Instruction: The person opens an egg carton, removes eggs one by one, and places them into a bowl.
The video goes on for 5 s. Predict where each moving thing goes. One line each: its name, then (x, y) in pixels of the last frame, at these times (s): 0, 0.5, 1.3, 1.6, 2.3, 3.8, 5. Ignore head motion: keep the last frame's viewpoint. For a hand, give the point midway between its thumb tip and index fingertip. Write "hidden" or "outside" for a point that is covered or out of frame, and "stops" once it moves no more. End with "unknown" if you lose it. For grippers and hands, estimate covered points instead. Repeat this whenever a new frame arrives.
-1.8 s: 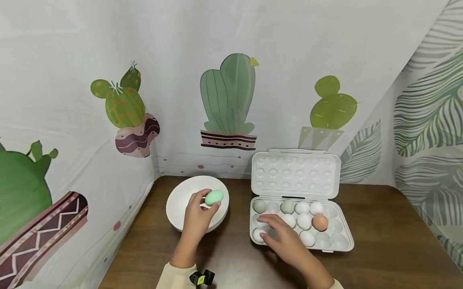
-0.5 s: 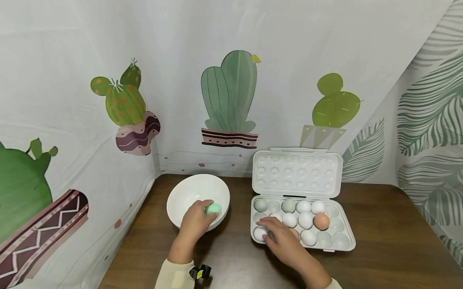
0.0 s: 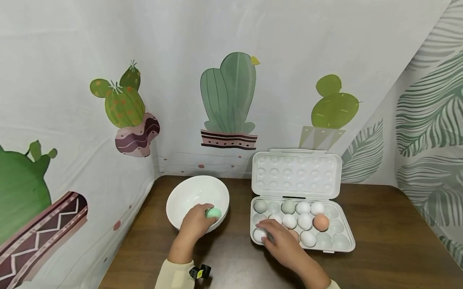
white egg: (259, 235) (259, 236) (259, 235) (260, 234) (265, 221) (260, 210) (249, 205)
left hand: (211, 212) (210, 213) (208, 212) (207, 211) (206, 200) (253, 208) (244, 206)
right hand: (254, 230) (254, 231) (254, 231) (254, 229) (260, 218) (258, 206) (261, 206)

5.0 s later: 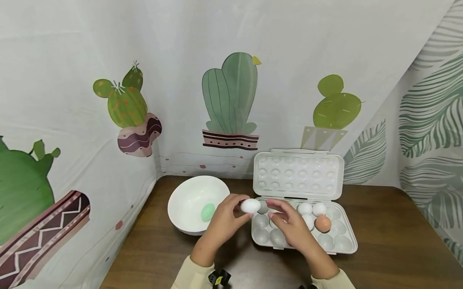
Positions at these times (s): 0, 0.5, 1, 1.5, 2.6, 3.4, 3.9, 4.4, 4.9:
white egg: (250, 206) (235, 198) (224, 195) (218, 200) (217, 209) stops
left hand: (245, 206) (231, 198) (219, 195) (215, 199) (214, 208) (213, 209) (212, 210) (212, 210) (212, 207)
right hand: (262, 207) (265, 209) (265, 211) (265, 213) (265, 216) stops

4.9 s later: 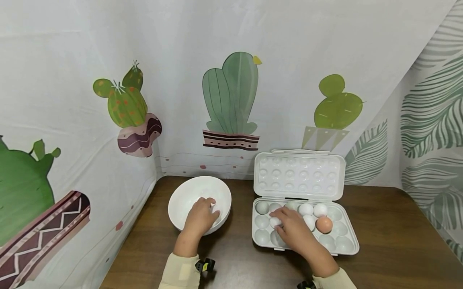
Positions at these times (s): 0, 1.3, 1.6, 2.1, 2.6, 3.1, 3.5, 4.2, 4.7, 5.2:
white egg: (276, 222) (271, 210) (269, 209) (265, 212) (263, 215) (262, 215) (262, 215) (250, 206) (237, 201) (224, 197)
left hand: (212, 207) (227, 197) (237, 202) (254, 212) (258, 214) (258, 215) (258, 215) (246, 207) (234, 201) (220, 197)
right hand: (268, 219) (265, 208) (264, 208) (261, 210) (257, 212) (256, 213) (256, 213) (262, 211) (269, 211) (276, 212)

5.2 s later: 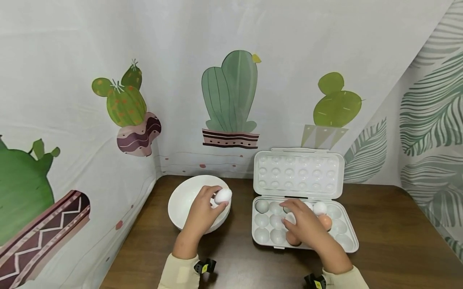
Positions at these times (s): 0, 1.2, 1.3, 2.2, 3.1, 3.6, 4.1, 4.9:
white egg: (224, 196) (215, 207) (216, 208) (218, 211) (216, 211) (215, 210) hidden hidden
white egg: (289, 219) (290, 218) (290, 219) (291, 220) (291, 220) (291, 219) (290, 214) (280, 207)
left hand: (220, 196) (213, 207) (214, 207) (215, 212) (213, 211) (213, 208) (213, 198) (234, 198)
right hand: (276, 211) (282, 215) (282, 215) (284, 217) (284, 216) (284, 216) (283, 211) (276, 204)

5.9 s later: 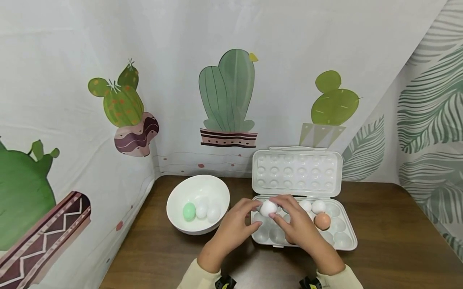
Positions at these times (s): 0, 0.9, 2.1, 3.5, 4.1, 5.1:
white egg: (268, 209) (262, 212) (248, 204) (221, 197) (216, 201) (218, 206)
left hand: (257, 212) (258, 211) (244, 204) (217, 195) (212, 200) (216, 206)
right hand: (265, 207) (257, 211) (259, 213) (278, 228) (281, 232) (282, 231)

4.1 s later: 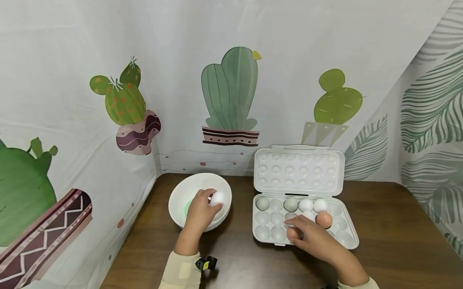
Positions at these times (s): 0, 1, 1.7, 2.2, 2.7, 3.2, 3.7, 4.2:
white egg: (218, 199) (220, 204) (219, 208) (219, 209) (219, 208) (218, 207) (217, 206) hidden
left hand: (214, 198) (218, 204) (216, 207) (215, 208) (213, 207) (213, 206) (213, 201) (217, 194)

